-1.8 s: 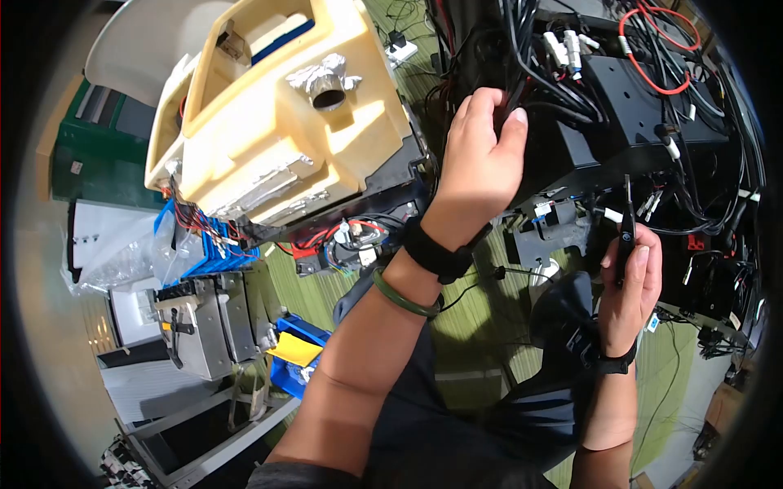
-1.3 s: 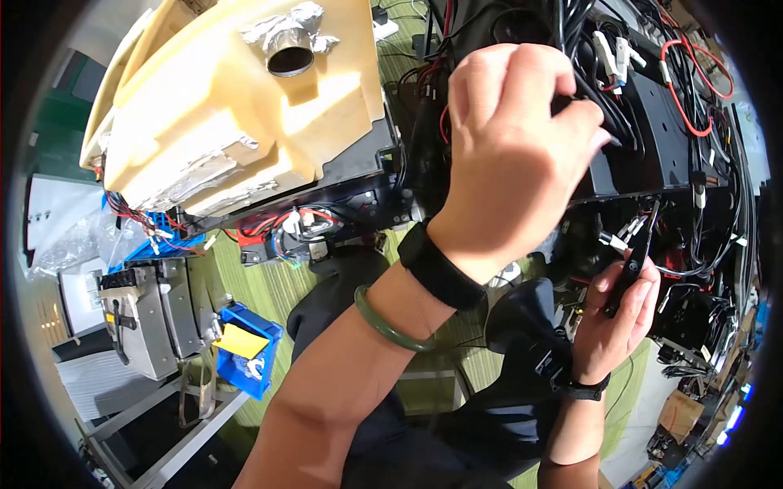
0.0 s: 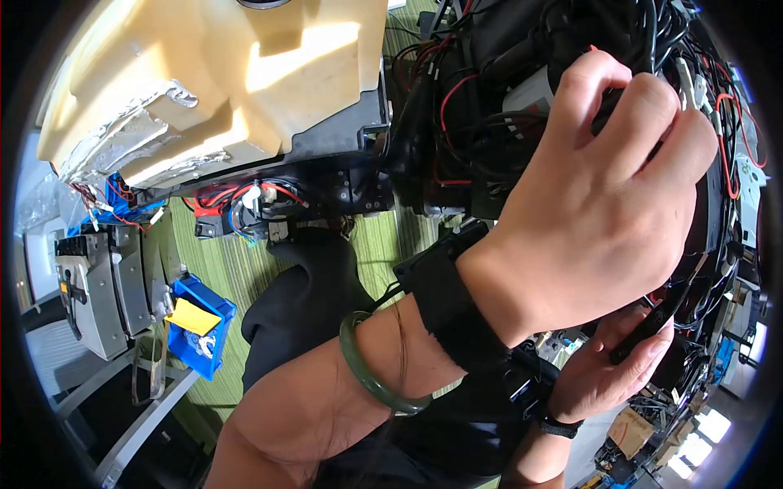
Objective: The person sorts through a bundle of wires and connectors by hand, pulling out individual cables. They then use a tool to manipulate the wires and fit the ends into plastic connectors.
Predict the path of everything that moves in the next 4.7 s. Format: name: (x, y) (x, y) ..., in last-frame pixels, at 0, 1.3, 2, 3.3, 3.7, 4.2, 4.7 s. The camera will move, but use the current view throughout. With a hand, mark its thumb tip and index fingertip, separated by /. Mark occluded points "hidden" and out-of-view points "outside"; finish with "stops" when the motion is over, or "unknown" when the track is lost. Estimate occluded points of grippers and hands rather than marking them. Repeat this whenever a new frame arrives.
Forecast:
thick black cable bundle with white connectors: (655, 51) (656, 23) (658, 38) (651, 51) (653, 52) (656, 65) (651, 54)
left hand: (679, 193)/(670, 180) (682, 169)/(674, 160) (684, 167)/(676, 161) (664, 188)/(656, 180) (658, 208)/(660, 198) (658, 228)/(664, 208) (655, 222)/(644, 208)

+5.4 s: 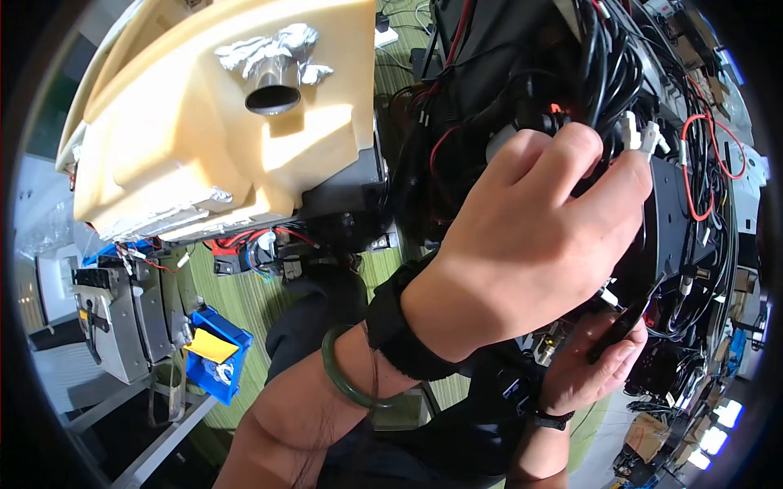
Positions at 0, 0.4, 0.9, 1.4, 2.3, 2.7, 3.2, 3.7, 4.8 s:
black screwdriver: (628, 320) (626, 321) (627, 327) (626, 323) (625, 311) (625, 311) (620, 310) stops
thick black cable bundle with white connectors: (602, 98) (607, 115) (605, 108) (606, 112) (639, 58) (629, 53) (638, 52) (632, 51) (645, 45)
left hand: (610, 224)/(617, 202) (598, 233)/(627, 207) (604, 220)/(608, 196) (595, 236)/(611, 197) (642, 179)/(663, 158) (632, 173)/(645, 166) (640, 186)/(651, 178) (624, 170)/(632, 163) (638, 161)/(670, 149)

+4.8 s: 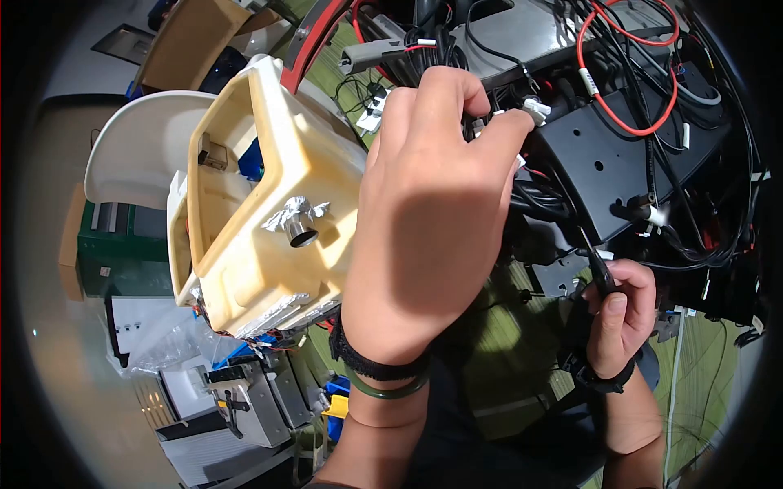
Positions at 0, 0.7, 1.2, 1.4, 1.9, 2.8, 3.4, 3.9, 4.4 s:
thick black cable bundle with white connectors: (438, 61) (450, 60) (451, 56) (451, 56) (445, 61) (456, 87) stops
cable with white and blue connector: hidden hidden hidden hidden hidden hidden (525, 130) (517, 110) (519, 110)
left hand: (490, 163)/(515, 125) (497, 156)/(509, 117) (496, 150)/(509, 120) (503, 138)/(510, 108) (508, 129)/(523, 119) (473, 133)/(501, 101) (501, 136)/(486, 117) (521, 125)/(501, 122) (536, 136)/(507, 138)

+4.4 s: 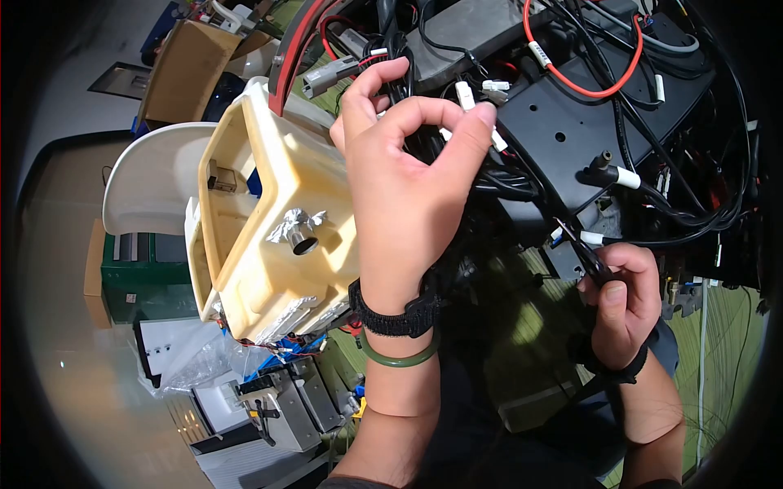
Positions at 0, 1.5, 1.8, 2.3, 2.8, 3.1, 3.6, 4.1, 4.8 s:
cable with white and blue connector: (466, 98) (419, 71) (411, 74) (452, 84) (460, 89) (456, 89) (450, 94) (465, 88) (465, 88)
red-wired cable with white connector: (446, 137) (446, 137) (446, 137) (446, 137) (446, 137) (446, 137) (446, 137) (446, 137) (457, 119)
left hand: (484, 120)/(460, 127) (392, 74)/(417, 91) (375, 76)/(419, 103) (437, 117)/(445, 105) (460, 144)/(455, 114) (479, 149)/(473, 125) (483, 145)/(466, 136) (394, 114)/(386, 111) (461, 142)/(454, 134)

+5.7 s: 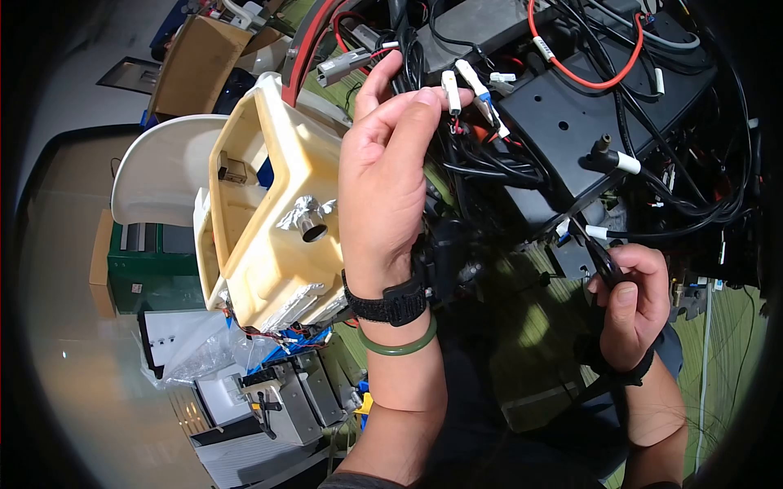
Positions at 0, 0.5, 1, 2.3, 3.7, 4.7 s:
black screwdriver: (599, 257) (598, 256) (596, 260) (443, 35) (461, 47) (488, 9)
cable with white and blue connector: (472, 79) (472, 79) (487, 87) (453, 87) (464, 92) (467, 104)
red-wired cable with white connector: (450, 92) (431, 83) (437, 92) (414, 125) (416, 128) (418, 135)
left hand: (431, 99)/(462, 95) (438, 102)/(430, 107) (494, 125)/(470, 112) (473, 163)/(454, 153) (478, 162)/(459, 158) (431, 179)/(436, 160)
right hand: (618, 291)/(611, 253) (619, 293)/(614, 255) (616, 293)/(611, 256) (469, 111)/(489, 89) (473, 103)/(505, 110) (502, 109)/(512, 94)

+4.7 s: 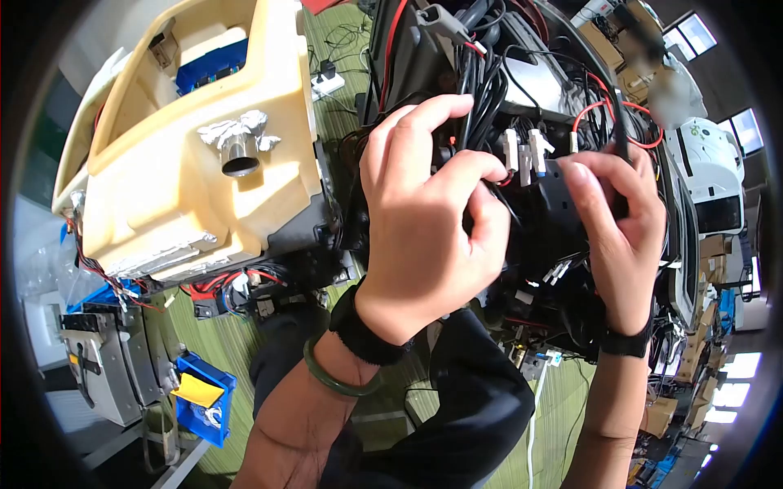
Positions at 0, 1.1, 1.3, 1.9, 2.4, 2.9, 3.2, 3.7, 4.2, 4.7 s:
black screwdriver: (620, 125) (582, 335) (597, 342) (626, 349) (629, 345) (624, 344) (627, 350) (604, 331) (613, 312) (610, 303)
bunch of thin wires with white plugs: hidden hidden hidden (601, 301) (601, 301) (601, 301) (584, 318) (583, 315) stops
left hand: (474, 188)/(493, 175) (536, 227)/(551, 172) (547, 228)/(550, 186) (585, 361)/(589, 349) (608, 287)/(608, 265) (608, 268)/(596, 260) (611, 285)/(604, 287) (605, 295)/(604, 284) stops
right hand: (570, 177)/(577, 172) (556, 351)/(601, 326) (579, 353)/(612, 328) (616, 357)/(634, 339) (626, 351)/(631, 336) (620, 350)/(626, 336) (624, 350)/(628, 339) (602, 327)/(589, 323) (603, 309)/(595, 303) (600, 301)/(596, 296)

